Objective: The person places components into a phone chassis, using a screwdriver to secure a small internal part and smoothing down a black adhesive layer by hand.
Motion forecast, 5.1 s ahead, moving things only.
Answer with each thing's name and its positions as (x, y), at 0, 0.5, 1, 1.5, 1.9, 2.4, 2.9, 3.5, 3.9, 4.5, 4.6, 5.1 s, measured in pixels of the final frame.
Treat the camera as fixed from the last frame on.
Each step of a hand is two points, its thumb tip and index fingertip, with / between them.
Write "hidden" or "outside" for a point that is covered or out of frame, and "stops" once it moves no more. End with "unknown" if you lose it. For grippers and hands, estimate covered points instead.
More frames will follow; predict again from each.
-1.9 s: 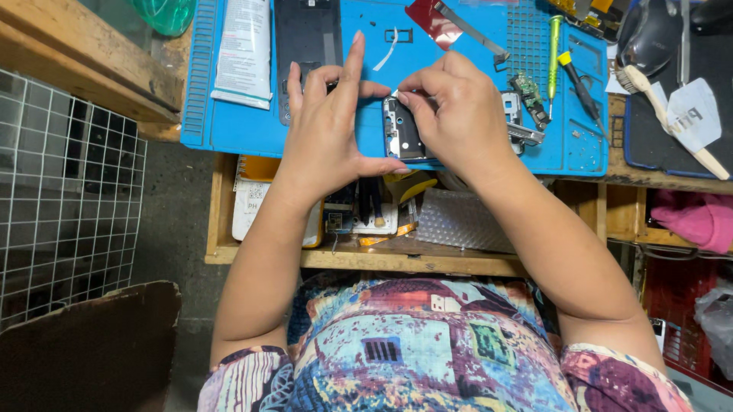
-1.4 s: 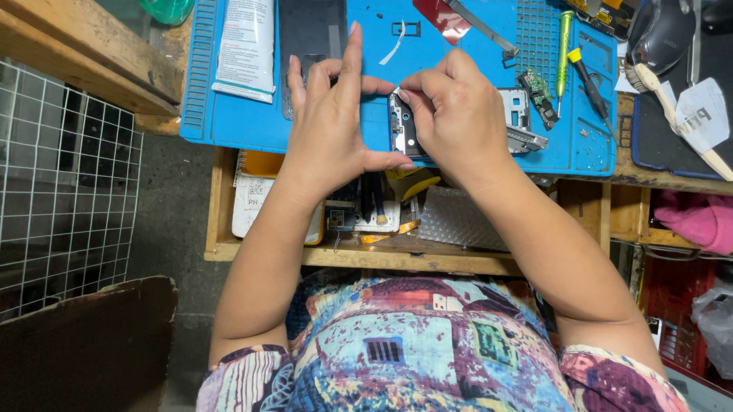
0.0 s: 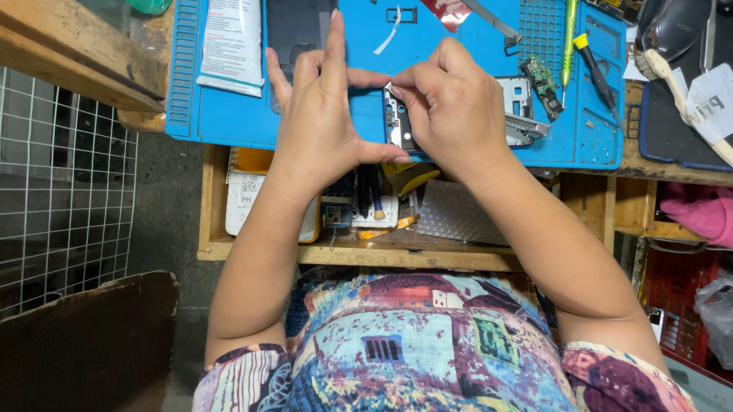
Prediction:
silver metal utility knife: (517, 122) (516, 125) (518, 120) (518, 122) (517, 120) (517, 122) (518, 122) (516, 123) (520, 126) (516, 119) (516, 118) (519, 108)
left hand: (408, 162)/(323, 12) (407, 162)/(331, 15) (406, 161)/(335, 17) (406, 163)/(337, 20) (402, 159)/(339, 18) (402, 159)/(344, 22) (402, 160)/(346, 25) (402, 160)/(348, 28) (402, 159)/(344, 26) stops

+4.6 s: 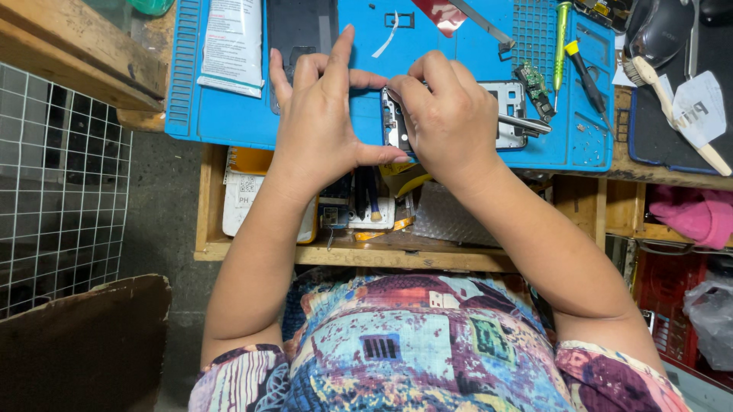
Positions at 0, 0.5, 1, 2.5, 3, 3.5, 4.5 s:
silver metal utility knife: (512, 121) (515, 112) (514, 114) (516, 115) (596, 112) (535, 138) (522, 149)
left hand: (406, 163)/(343, 26) (406, 163)/(345, 27) (402, 164)/(344, 31) (403, 163)/(366, 40) (402, 169)/(383, 73) (398, 166)/(389, 63) (398, 161)/(387, 71)
right hand: (400, 94)/(396, 86) (403, 102)/(393, 92) (397, 93)/(398, 90) (396, 115)/(396, 105) (470, 53)/(499, 32) (410, 138)/(404, 123) (400, 132)/(395, 123)

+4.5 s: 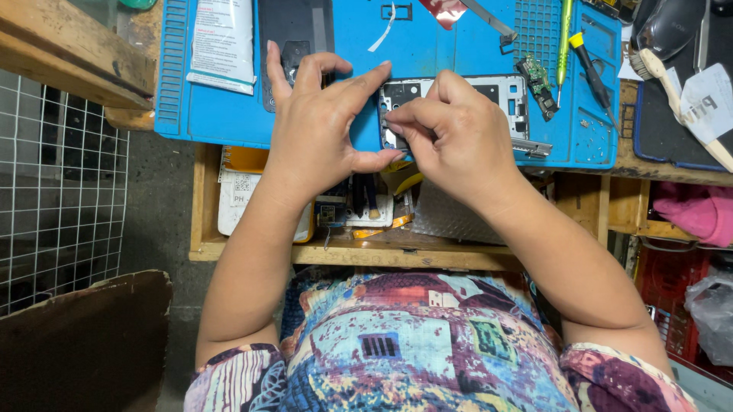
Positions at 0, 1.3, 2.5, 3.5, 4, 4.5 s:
silver metal utility knife: (523, 147) (521, 143) (524, 143) (517, 142) (516, 144) (520, 131)
right hand: (399, 129)/(393, 120) (399, 141)/(394, 133) (395, 139)/(392, 135) (402, 130)/(391, 119) (401, 132)/(390, 119) (398, 148)/(390, 138)

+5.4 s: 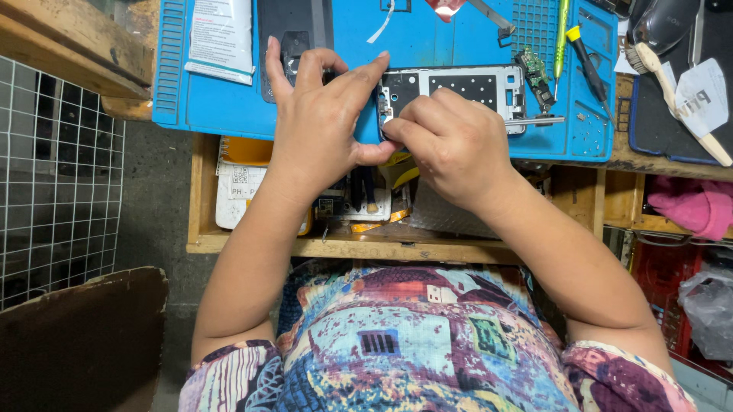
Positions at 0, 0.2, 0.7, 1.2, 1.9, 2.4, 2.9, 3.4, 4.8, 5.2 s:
open phone chassis: (451, 100) (451, 99) (451, 103) (464, 86) (442, 109) stops
silver metal utility knife: (522, 121) (525, 102) (595, 68) (621, 92) (593, 103) (560, 81) (545, 88) (544, 81) (597, 90) (550, 70)
left hand: (390, 155)/(384, 55) (386, 158)/(385, 53) (397, 149)/(384, 52) (410, 146)/(377, 37) (439, 200)/(406, 69) (429, 190)/(412, 92) (438, 194)/(405, 65) (436, 190)/(403, 61) (434, 193)/(397, 55) (437, 191)/(398, 52)
right hand: (404, 140)/(391, 130) (403, 142)/(394, 134) (447, 147)/(440, 56) (446, 142)/(477, 30) (426, 74)/(492, 32) (434, 35)/(439, 20) (441, 43)/(436, 32) (441, 49)/(429, 39) (461, 57)/(462, 45) (438, 35)/(437, 28)

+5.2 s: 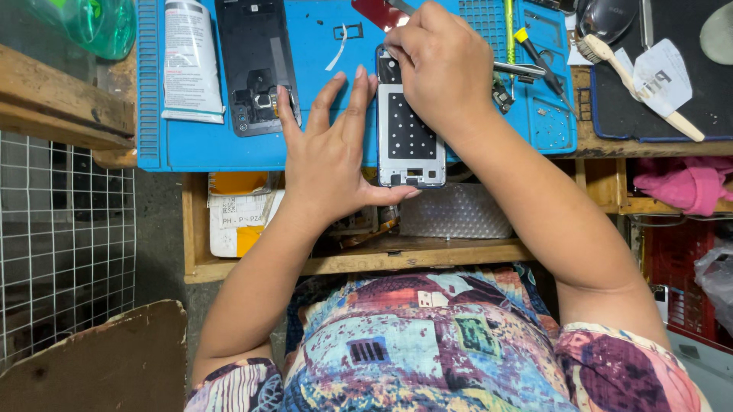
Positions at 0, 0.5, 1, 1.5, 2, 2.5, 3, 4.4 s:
silver metal utility knife: (508, 68) (507, 72) (507, 65) (507, 84) (507, 100) (509, 95) (509, 99) (528, 94)
right hand: (396, 49)/(393, 43) (402, 48)/(398, 48) (403, 60)/(393, 55) (401, 78)/(391, 73) (397, 77)/(390, 70) (404, 81)/(396, 80) (399, 87)/(394, 87) (411, 91)/(400, 82)

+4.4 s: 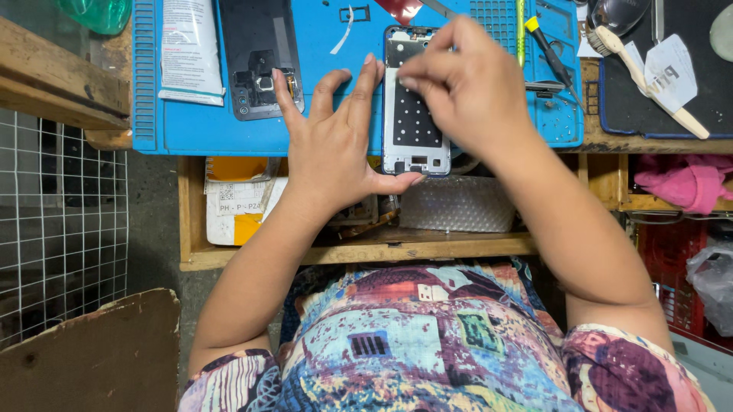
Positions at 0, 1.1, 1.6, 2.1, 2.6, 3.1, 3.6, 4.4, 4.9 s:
silver metal utility knife: (537, 87) (523, 85) (521, 85) (522, 82) (521, 87) (522, 87) (522, 103) (519, 105) (519, 108)
left hand: (419, 184)/(362, 56) (423, 180)/(364, 58) (422, 178)/(365, 60) (421, 179)/(366, 62) (422, 178)/(365, 60) (420, 181)/(365, 62) (421, 175)/(366, 59) (406, 184)/(370, 32) (408, 187)/(367, 33)
right hand: (417, 82)/(406, 72) (398, 70)/(398, 63) (401, 67)/(398, 60) (395, 69)/(396, 63) (393, 64)/(395, 61) (395, 71)/(394, 67) (398, 77)/(400, 69) (397, 79)/(398, 76) (398, 78)/(400, 71)

